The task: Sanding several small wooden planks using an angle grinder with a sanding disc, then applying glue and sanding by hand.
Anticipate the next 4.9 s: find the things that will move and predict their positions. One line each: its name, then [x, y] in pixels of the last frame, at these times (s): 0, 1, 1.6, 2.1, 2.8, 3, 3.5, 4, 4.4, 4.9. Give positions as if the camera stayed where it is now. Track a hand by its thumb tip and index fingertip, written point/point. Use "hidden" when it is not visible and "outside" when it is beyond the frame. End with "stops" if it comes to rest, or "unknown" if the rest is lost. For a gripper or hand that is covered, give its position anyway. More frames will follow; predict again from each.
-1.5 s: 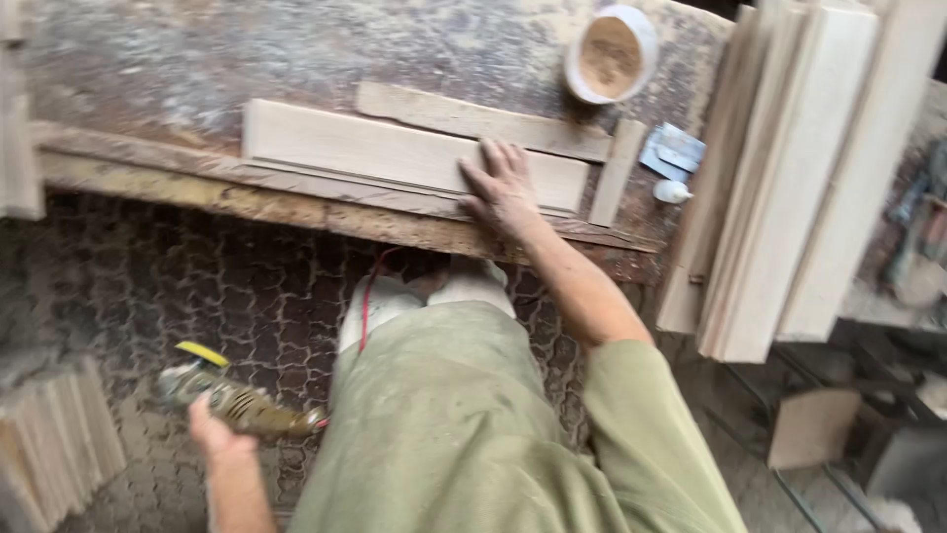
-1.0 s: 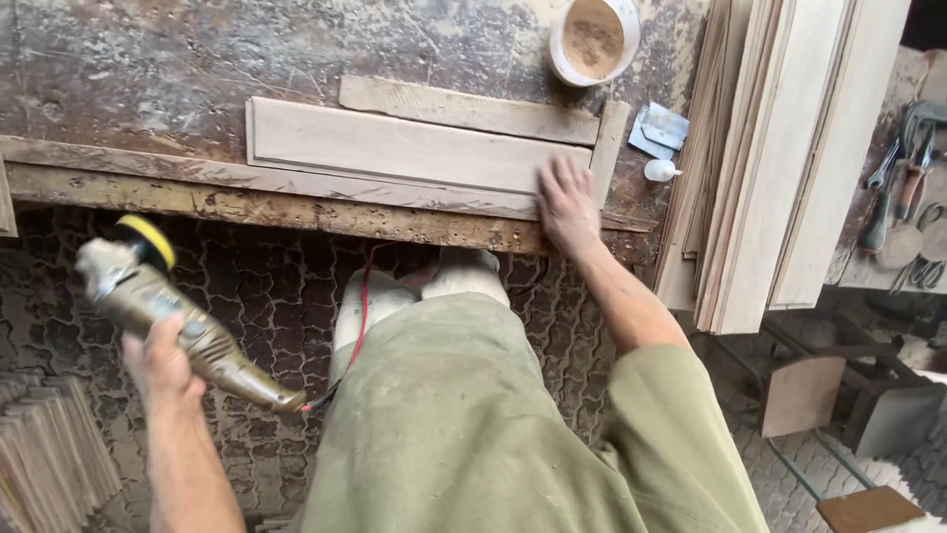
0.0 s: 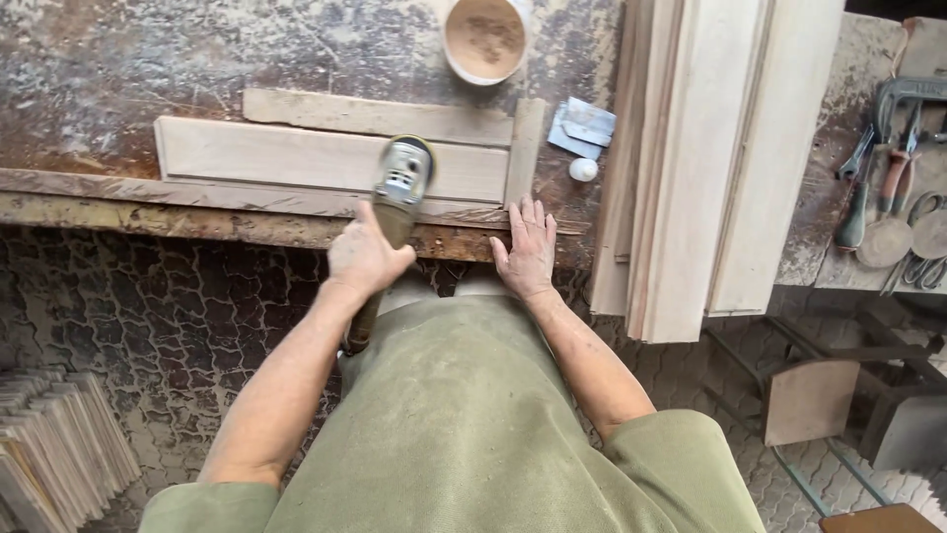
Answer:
angle grinder with sanding disc: [391, 219] [155, 223] [475, 211] [235, 209] [487, 218] [453, 222] [207, 237] [443, 231] [397, 231] [205, 235]
left hand: [407, 249]/[369, 218] [189, 246]/[132, 234] [475, 248]/[449, 201] [268, 238]/[203, 215] [482, 260]/[458, 213] [449, 258]/[423, 216] [238, 254]/[191, 244] [440, 268]/[412, 226] [394, 269]/[367, 235] [233, 252]/[193, 239]
right hand: [490, 240]/[512, 203] [501, 212]/[539, 191] [526, 202]/[543, 173] [524, 195]/[569, 189] [563, 162]/[565, 173] [538, 169]/[575, 175] [532, 169]/[577, 168] [529, 160]/[572, 171] [523, 158]/[562, 173] [525, 157]/[567, 167]

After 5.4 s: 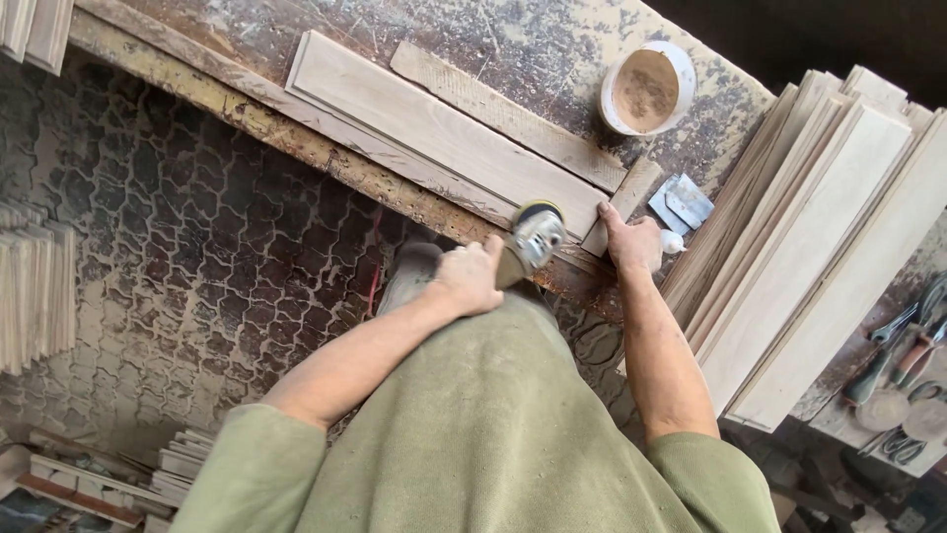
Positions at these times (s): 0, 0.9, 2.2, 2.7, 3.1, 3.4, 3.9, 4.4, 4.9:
angle grinder with sanding disc: [515, 259] [199, 256] [301, 328] [273, 314] [251, 302] [222, 288] [251, 332] [206, 321] [207, 162]
pale wooden plank: [447, 136] [411, 127] outside hidden hidden hidden hidden hidden hidden
pale wooden plank: [792, 266] [792, 266] [792, 266] [792, 266] [666, 188] [676, 251] [391, 209] [344, 159] [354, 147]
left hand: [496, 291]/[487, 251] [219, 263]/[194, 256] [306, 326]/[317, 334] unknown
right hand: [600, 207]/[623, 231] [400, 143]/[412, 89] outside [408, 166]/[411, 145] [629, 234]/[680, 229] [607, 268]/[676, 266] [435, 268]/[453, 224] [404, 209]/[408, 167] [459, 220]/[462, 188]

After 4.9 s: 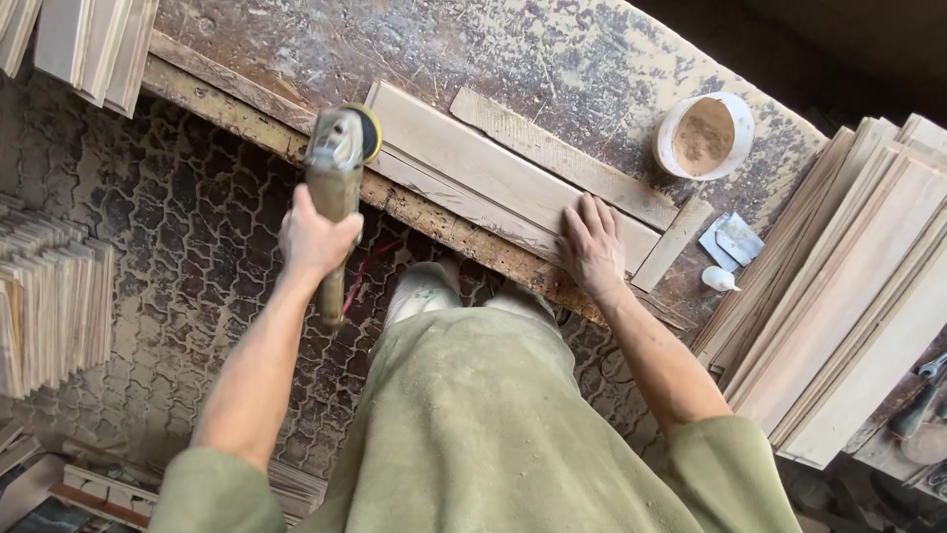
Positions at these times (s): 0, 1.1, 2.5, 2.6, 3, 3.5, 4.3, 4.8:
angle grinder with sanding disc: [334, 190] [557, 245] [563, 258] [584, 273] [493, 240] [500, 218] [421, 221] [446, 227]
pale wooden plank: [511, 179] [555, 195] stops
left hand: [360, 223]/[326, 197] [556, 280]/[539, 244] [553, 289]/[535, 250] [572, 302]/[557, 262] [493, 270]/[462, 226] [504, 255]/[474, 214] [440, 253]/[403, 222] [467, 260]/[426, 230]
right hand: [557, 238]/[563, 207] [582, 284]/[633, 258] [622, 282]/[648, 259] [626, 281]/[644, 260] [641, 264]/[679, 266] [682, 261]/[691, 264] [661, 264]/[713, 262] [660, 264]/[714, 254]

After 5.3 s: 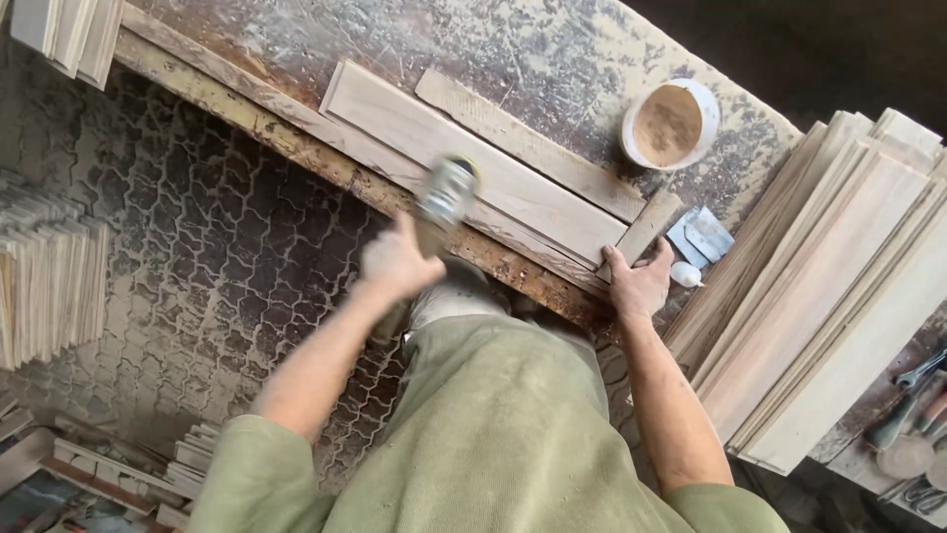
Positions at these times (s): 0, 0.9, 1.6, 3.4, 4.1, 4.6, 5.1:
angle grinder with sanding disc: [431, 232] [363, 159] [111, 228] [161, 186] [206, 279] [194, 233] [290, 97]
pale wooden plank: [473, 166] [473, 166] [352, 136] hidden hidden hidden hidden
pinkish wooden plank: [806, 299] [806, 299] [806, 299] [702, 136] [462, 159] [445, 144] [440, 145]
left hand: [440, 267]/[407, 226] [382, 191]/[341, 151] [96, 232]/[121, 201] [155, 187]/[183, 163] [201, 278]/[222, 256] [231, 240]/[191, 212] [303, 127]/[271, 98]
right hand: [606, 249]/[659, 238] [616, 239]/[670, 226] [383, 114]/[412, 92] [639, 185]/[722, 177] [470, 212]/[480, 158] [487, 199]/[480, 156] [508, 238]/[516, 206]

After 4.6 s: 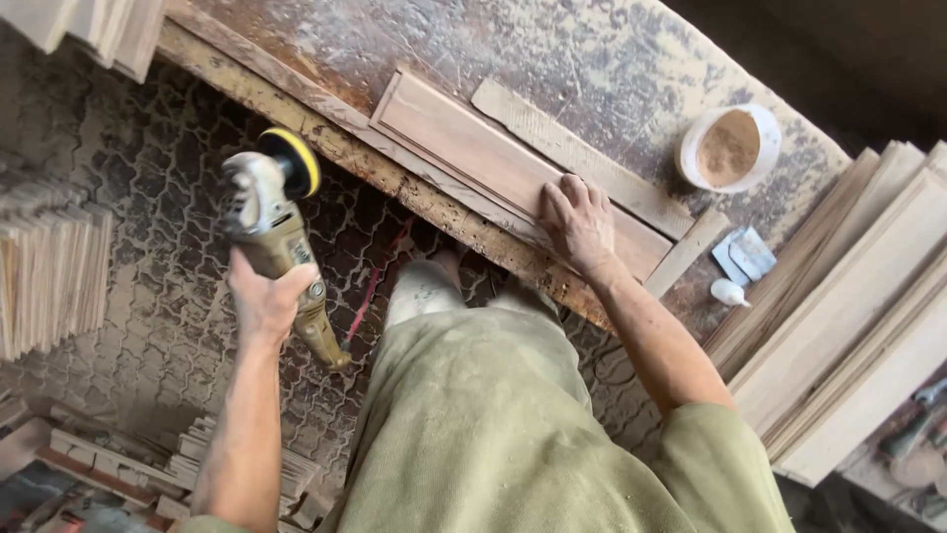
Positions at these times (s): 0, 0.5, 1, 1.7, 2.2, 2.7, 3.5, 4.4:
angle grinder with sanding disc: [281, 259] [367, 119] [527, 226] [424, 190] [526, 241] [488, 236] [584, 285] [440, 232]
left hand: [320, 268]/[275, 237] [379, 150]/[345, 117] [528, 257]/[504, 212] [439, 226]/[397, 182] [522, 272]/[502, 228] [486, 262]/[461, 221] [562, 313]/[554, 271] [449, 266]/[414, 229]
right hand: [542, 226]/[543, 186] [561, 265]/[575, 237] [593, 293]/[608, 276] [597, 302]/[629, 278] [643, 298]/[674, 279] [636, 274]/[676, 272] [657, 265]/[675, 260] [628, 254]/[645, 237]

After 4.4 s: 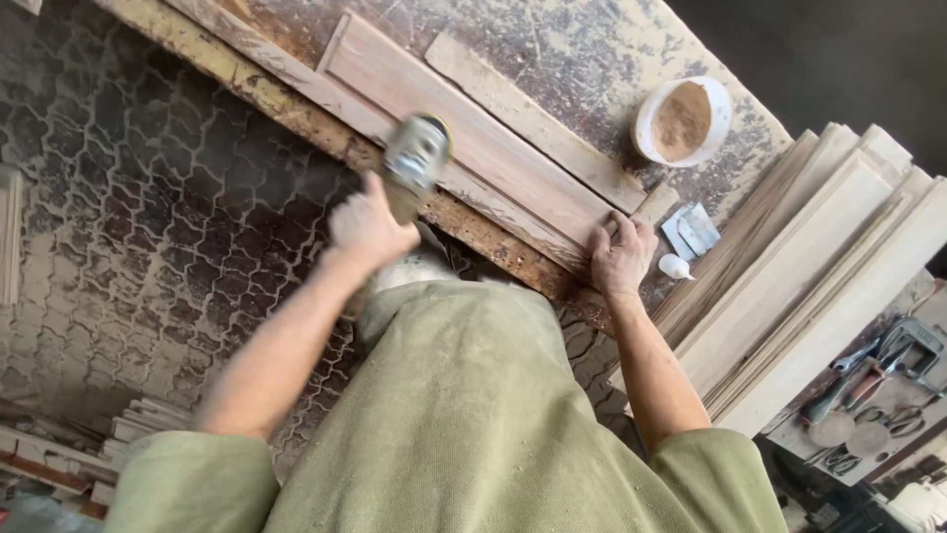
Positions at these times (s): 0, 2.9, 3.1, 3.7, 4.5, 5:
angle grinder with sanding disc: [402, 192] [197, 222] [230, 225] [232, 272] [231, 124] [328, 70]
beige wooden plank: [784, 281] [729, 189] [761, 218] [461, 153] [480, 103] [461, 85]
left hand: [410, 229]/[374, 187] [220, 202]/[207, 219] [245, 206]/[229, 223] [262, 274]/[236, 280] [263, 159]/[231, 126] [348, 109]/[304, 61]
right hand: [594, 229]/[611, 213] [646, 220]/[727, 225] [677, 244]/[747, 250] [452, 211]/[475, 155] [532, 186]/[554, 140] [518, 216]/[535, 191]

